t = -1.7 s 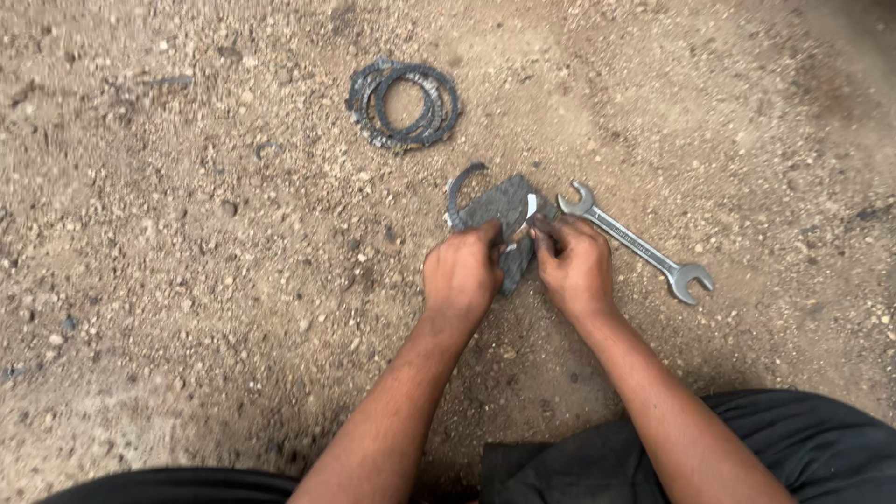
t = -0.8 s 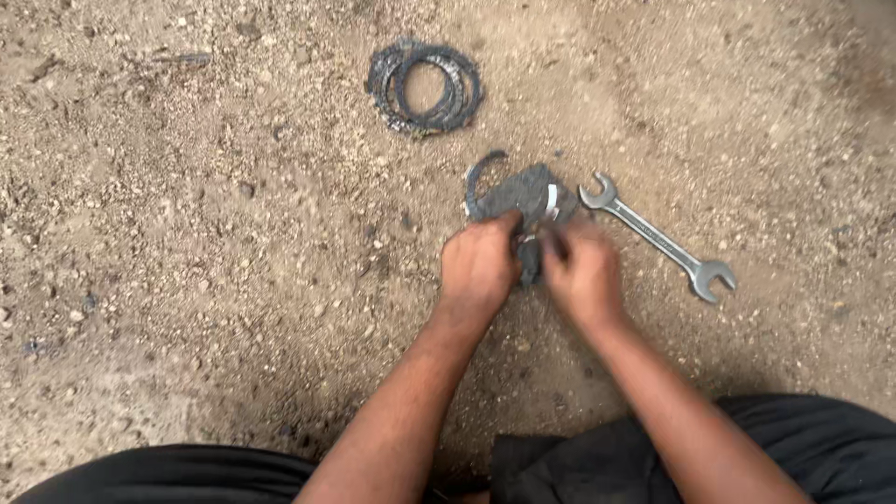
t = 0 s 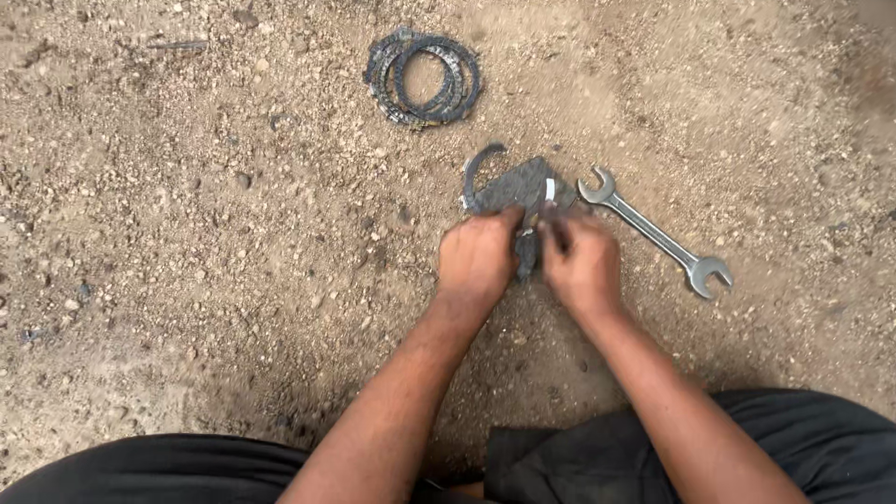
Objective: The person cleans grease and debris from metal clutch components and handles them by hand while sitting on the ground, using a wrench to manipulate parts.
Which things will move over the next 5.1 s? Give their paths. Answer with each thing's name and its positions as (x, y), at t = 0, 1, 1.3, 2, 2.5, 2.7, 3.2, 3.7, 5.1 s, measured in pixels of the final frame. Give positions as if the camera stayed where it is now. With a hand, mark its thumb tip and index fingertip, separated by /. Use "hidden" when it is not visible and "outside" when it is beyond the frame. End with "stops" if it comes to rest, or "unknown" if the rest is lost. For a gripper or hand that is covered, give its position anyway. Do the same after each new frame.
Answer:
broken C-shaped clutch plate: (525, 232) (531, 225) (547, 210) (548, 165) (580, 151) (553, 134) (579, 212) (578, 209) (587, 206)
small worn sandpaper piece: (545, 216) (638, 173) (694, 136) (689, 126) (679, 124) (674, 123) (679, 125) (673, 125) (610, 164)
left hand: (500, 243)/(517, 210) (497, 244)/(512, 225) (500, 236)/(514, 221) (499, 191)/(499, 180) (518, 175)/(513, 160) (499, 157)/(486, 149) (533, 242)/(547, 227) (573, 266)/(559, 218) (555, 201)/(538, 194)
right hand: (545, 227)/(547, 219) (636, 183)/(630, 172) (711, 136)/(692, 136) (703, 129)/(686, 129) (690, 128)/(676, 124) (687, 126)/(672, 120) (687, 131)/(674, 122) (681, 137)/(669, 127) (612, 167)/(602, 165)

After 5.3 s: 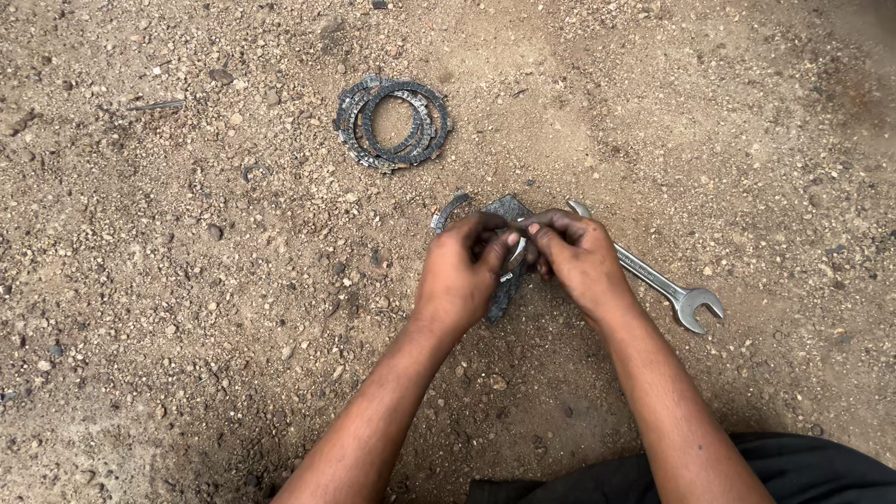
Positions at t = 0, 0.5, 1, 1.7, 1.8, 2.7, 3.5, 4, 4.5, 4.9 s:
broken C-shaped clutch plate: (512, 258) (512, 258) (512, 258) (504, 261) (504, 261) (492, 267) (489, 265) (494, 267) (508, 248) (505, 251)
small worn sandpaper piece: (521, 227) (511, 241) (506, 244) (574, 221) (590, 222) hidden (577, 191) stops
reddish-brown sandpaper strip: hidden hidden (457, 156) (457, 156) (457, 156) (492, 141) (515, 253) (521, 240) stops
left hand: (512, 244)/(506, 232) (500, 253)/(486, 241) (494, 259)/(491, 251) (491, 272)/(478, 255) (491, 272)/(480, 256) (494, 281)/(483, 259) (502, 289)/(499, 267) (521, 316)/(506, 262) (514, 274)/(481, 214) (519, 294)/(493, 222)
right hand: (535, 237)/(524, 232) (512, 257)/(509, 235) (509, 256)/(504, 241) (583, 235)/(578, 221) (593, 234)/(585, 228) (512, 161)/(512, 139) (545, 284)/(535, 256) (553, 273)/(539, 241) (549, 274)/(529, 241) (542, 280)/(523, 244)

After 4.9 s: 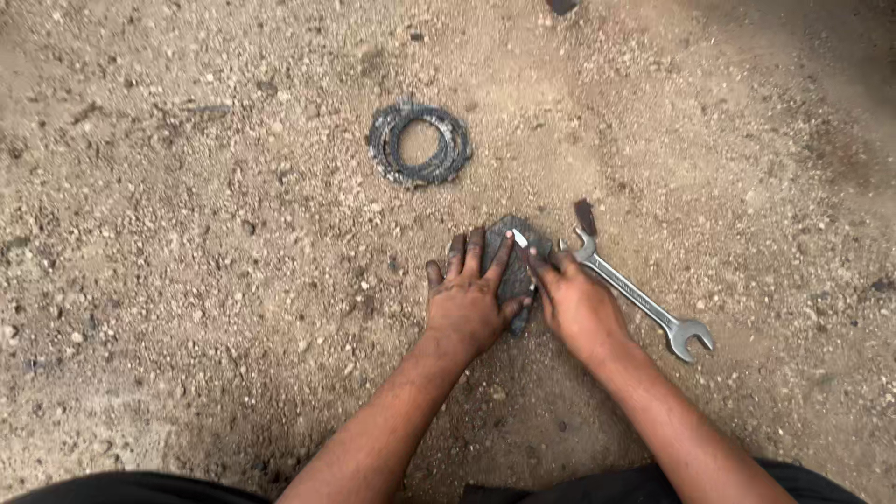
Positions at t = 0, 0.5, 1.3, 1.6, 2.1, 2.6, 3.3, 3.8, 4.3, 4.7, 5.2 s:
broken C-shaped clutch plate: (522, 263) (531, 255) (523, 253) (525, 267) (516, 282) (516, 282) (518, 267) (518, 253) (516, 261) (519, 259) (514, 278)
reddish-brown sandpaper strip: (532, 260) (528, 273) (523, 268) (538, 251) (537, 253) (539, 245) (527, 251) (522, 251) (530, 277) (529, 267) (522, 277)
left hand: (528, 305)/(508, 238) (531, 303)/(512, 229) (532, 297)/(508, 224) (530, 308)/(512, 226) (533, 259)/(534, 254) (519, 249)/(508, 239) (540, 292)/(520, 222) (530, 292)/(518, 226) (529, 294)/(520, 221) (530, 303)/(524, 226) (501, 284)/(519, 219)
right hand: (549, 295)/(534, 260) (553, 305)/(535, 272) (544, 294)/(538, 265) (563, 272)/(554, 249) (555, 267)/(546, 265) (553, 270)/(547, 268) (540, 279)/(537, 261) (567, 298)/(529, 257) (578, 314)/(543, 271) (575, 307)/(539, 269) (564, 314)/(528, 280)

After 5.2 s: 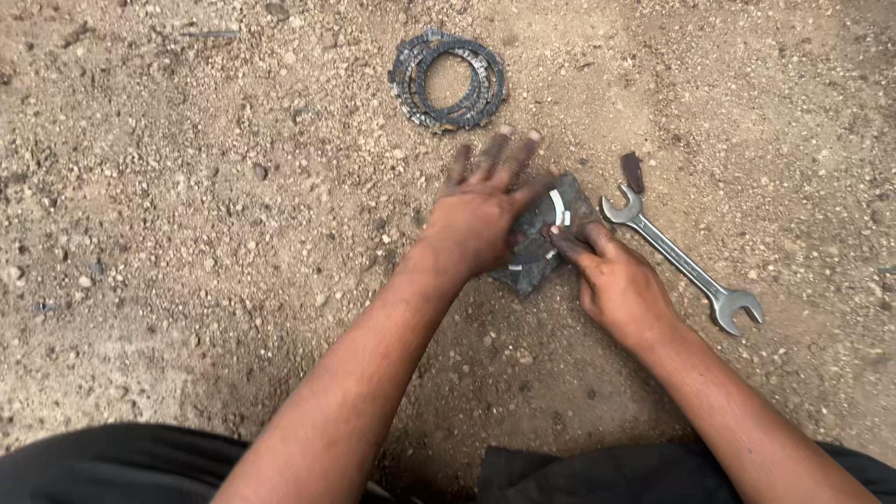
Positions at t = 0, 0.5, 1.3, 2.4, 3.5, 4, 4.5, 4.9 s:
left hand: (528, 240)/(554, 168) (542, 246)/(471, 163) (543, 253)/(466, 156) (542, 254)/(472, 154) (541, 256)/(474, 155) (536, 254)/(469, 155) (533, 255)/(477, 160) (534, 254)/(480, 161)
right hand: (591, 277)/(555, 238) (572, 278)/(554, 236) (578, 285)/(546, 238) (575, 266)/(560, 229) (565, 257)/(561, 233) (571, 249)/(568, 232) (579, 259)/(571, 230) (579, 256)/(567, 234)

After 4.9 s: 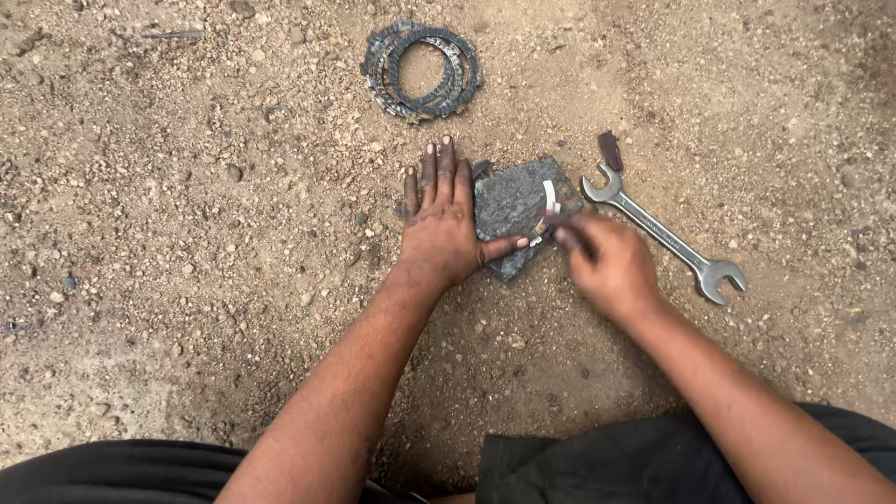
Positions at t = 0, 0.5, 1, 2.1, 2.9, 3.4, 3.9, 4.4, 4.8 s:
reddish-brown sandpaper strip: (553, 220) (553, 236) (559, 223) (544, 238) (546, 241) (545, 241) (549, 239) (560, 222) (546, 237)

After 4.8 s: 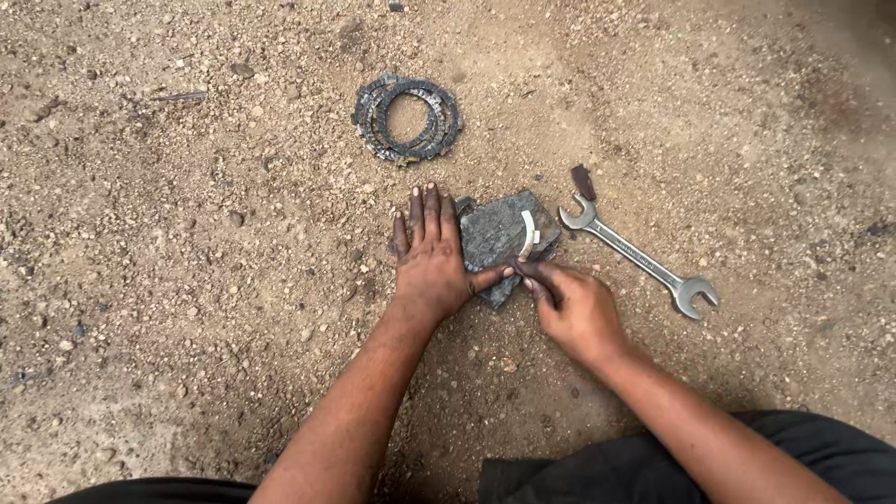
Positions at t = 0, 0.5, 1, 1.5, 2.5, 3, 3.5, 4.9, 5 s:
broken C-shaped clutch plate: (522, 253) (521, 251) (519, 250) (520, 258) (503, 301) (508, 268) (506, 257) stops
reddish-brown sandpaper strip: (522, 267) (521, 263) (530, 257) (572, 211) (621, 234) (548, 257) (595, 222) (525, 256) (526, 256)
left hand: (511, 276)/(444, 193) (509, 275)/(439, 197) (511, 273)/(441, 198) (503, 277)/(445, 195) (497, 302)/(423, 248) (499, 283)/(453, 191) (483, 268)/(502, 251) (482, 298)/(496, 274) (492, 309)/(497, 278)
right hand: (539, 280)/(532, 260) (534, 273)/(529, 254) (546, 276)/(538, 257) (572, 228)/(568, 208) (613, 242)/(606, 236) (554, 273)/(556, 257) (594, 225)/(586, 246) (522, 261)/(530, 248) (521, 260)/(530, 249)

